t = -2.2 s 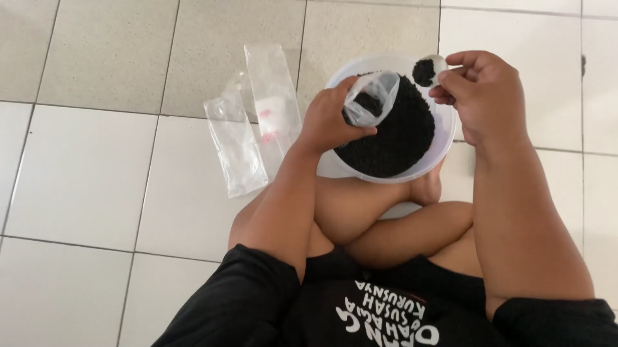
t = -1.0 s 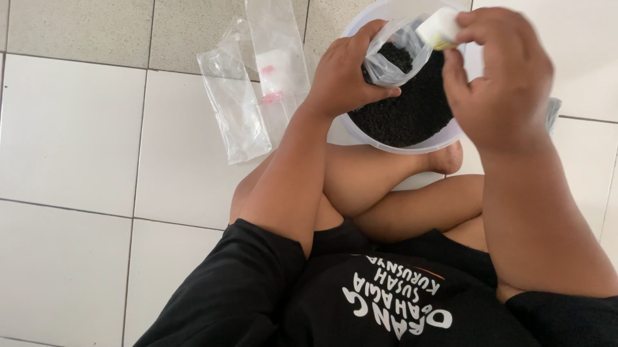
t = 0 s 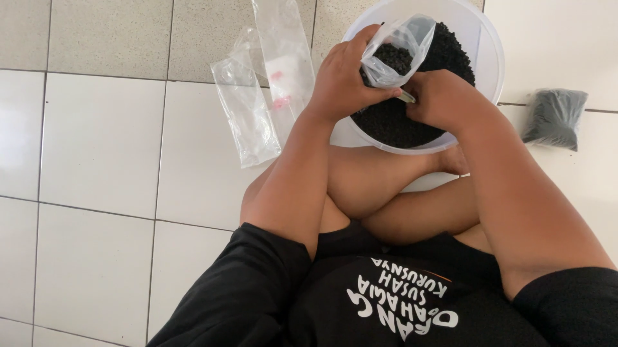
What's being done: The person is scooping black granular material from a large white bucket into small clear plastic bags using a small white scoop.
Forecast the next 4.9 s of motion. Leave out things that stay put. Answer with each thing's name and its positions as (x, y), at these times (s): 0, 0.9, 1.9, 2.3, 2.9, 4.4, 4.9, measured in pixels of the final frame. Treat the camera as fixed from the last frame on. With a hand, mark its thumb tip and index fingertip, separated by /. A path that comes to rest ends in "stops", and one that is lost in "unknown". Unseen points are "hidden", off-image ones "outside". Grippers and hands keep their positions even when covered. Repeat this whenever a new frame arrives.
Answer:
small white scoop: (406, 96) (432, 72) (443, 14) (425, 20) (407, 40) (401, 97) (403, 108)
right hand: (416, 107)/(411, 102) (445, 73)/(438, 70) (459, 15)/(466, 4) (439, 27)/(446, 10) (430, 53)/(429, 34) (404, 104)/(408, 96) (405, 119)/(404, 114)

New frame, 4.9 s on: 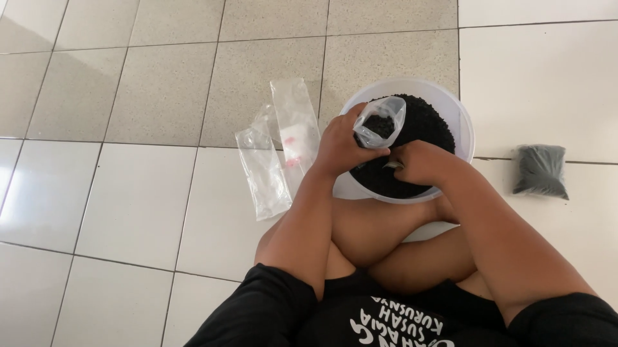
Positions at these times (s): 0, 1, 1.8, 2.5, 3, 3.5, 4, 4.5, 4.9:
small white scoop: (394, 163) (400, 148) (411, 90) (385, 111) (388, 140) (390, 157) (391, 162) (400, 141) (424, 94)
right hand: (396, 171)/(396, 168) (406, 148)/(401, 140) (426, 95)/(430, 80) (404, 117)/(405, 111) (409, 145)/(404, 138) (401, 168)/(397, 160) (392, 173)/(398, 162) (411, 136)/(405, 139) (441, 93)/(440, 91)

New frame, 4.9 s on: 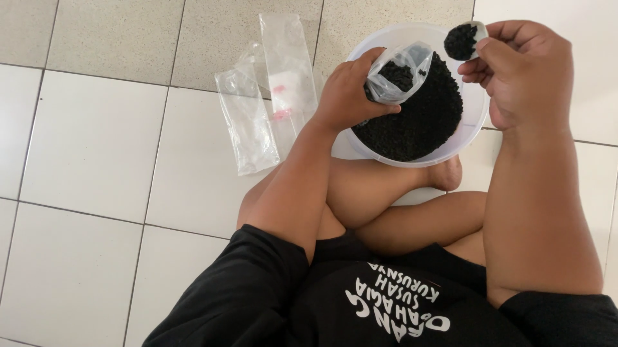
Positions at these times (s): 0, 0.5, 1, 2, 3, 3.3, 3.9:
small white scoop: (466, 40) (418, 54) (443, 67) (429, 137) (429, 137) (429, 137) hidden
clear plastic bag of black granules: (398, 75) (395, 78) (398, 75) (401, 82) (418, 85) (415, 96) (426, 108)
left hand: (396, 112)/(381, 53) (397, 112)/(383, 54) (397, 112)/(383, 52) (399, 106)/(394, 50) (400, 68)/(400, 75) (410, 80)/(389, 93) (418, 99)/(393, 125)
right hand: (481, 42)/(480, 40) (428, 68)/(435, 53) (445, 103)/(454, 75) (422, 95)/(436, 64) (429, 82)/(439, 75) (435, 79)/(433, 78) (444, 108)/(435, 87)

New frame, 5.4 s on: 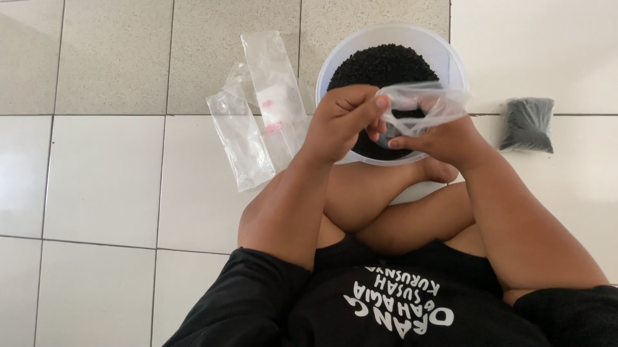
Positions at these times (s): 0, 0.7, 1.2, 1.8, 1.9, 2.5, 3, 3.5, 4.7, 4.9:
clear plastic bag of black granules: (409, 114) (412, 113) (416, 105) (422, 94) (418, 96) (411, 96) (395, 107) (403, 114) (394, 99) (401, 91)
left hand: (386, 99)/(375, 126) (405, 145)/(396, 98) (408, 148)/(394, 102) (402, 148)/(395, 115) (401, 150)/(399, 111) (399, 146)/(399, 101) (396, 143)/(383, 97) (402, 139)/(373, 95) (398, 145)/(377, 77) (406, 135)/(383, 75)
right hand: (378, 144)/(395, 111) (427, 107)/(417, 89) (422, 98)/(422, 95) (453, 65)/(433, 81) (444, 65)/(429, 80) (461, 84)/(475, 70) (383, 154)/(390, 98) (398, 159)/(408, 87) (403, 129)/(418, 83) (398, 140)/(417, 76)

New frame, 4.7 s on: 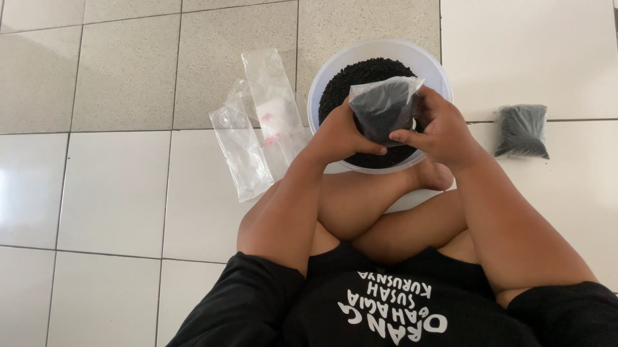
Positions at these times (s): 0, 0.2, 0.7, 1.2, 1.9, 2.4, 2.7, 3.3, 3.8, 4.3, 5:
clear plastic bag of black granules: (384, 110) (390, 101) (388, 100) (388, 100) (388, 98) (390, 98) (390, 97) (386, 99) (387, 98) (386, 97) (411, 88)
left hand: (389, 153)/(367, 89) (396, 144)/(373, 88) (400, 152)/(365, 86) (406, 147)/(363, 89) (405, 142)/(363, 89) (406, 142)/(363, 89) (405, 142)/(364, 89) (406, 142)/(361, 92) (406, 142)/(359, 91) (405, 140)/(360, 89) (425, 125)/(385, 85)
right hand: (395, 138)/(407, 94) (389, 148)/(405, 87) (379, 141)/(414, 87) (385, 136)/(417, 87) (384, 135)/(414, 86) (385, 133)/(415, 85) (387, 135)/(418, 84) (383, 136)/(414, 83) (380, 135)/(411, 81) (381, 132)/(413, 81) (414, 130)/(440, 73)

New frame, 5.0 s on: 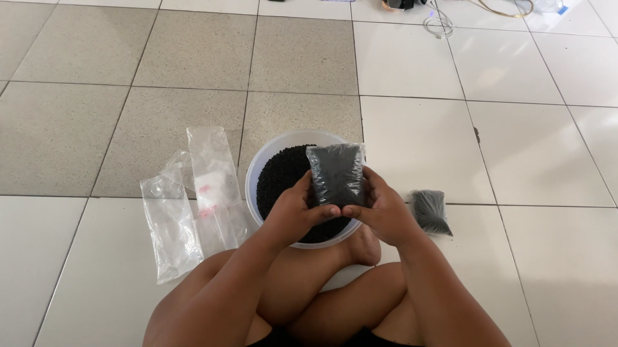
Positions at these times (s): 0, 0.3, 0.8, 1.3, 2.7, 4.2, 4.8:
clear plastic bag of black granules: (337, 175) (369, 180) (433, 184) (459, 203) (482, 211) (465, 216) (465, 216)
left hand: (348, 207)/(315, 171) (368, 222)/(345, 179) (426, 215)/(417, 191) (450, 225)/(445, 215) (469, 232)/(453, 222) (192, 192)/(188, 186) (227, 212)/(219, 199)
right hand: (340, 211)/(359, 165) (375, 210)/(390, 171) (438, 210)/(453, 177) (463, 223)/(474, 199) (479, 226)/(492, 214) (294, 186)/(292, 172) (280, 209)/(283, 198)

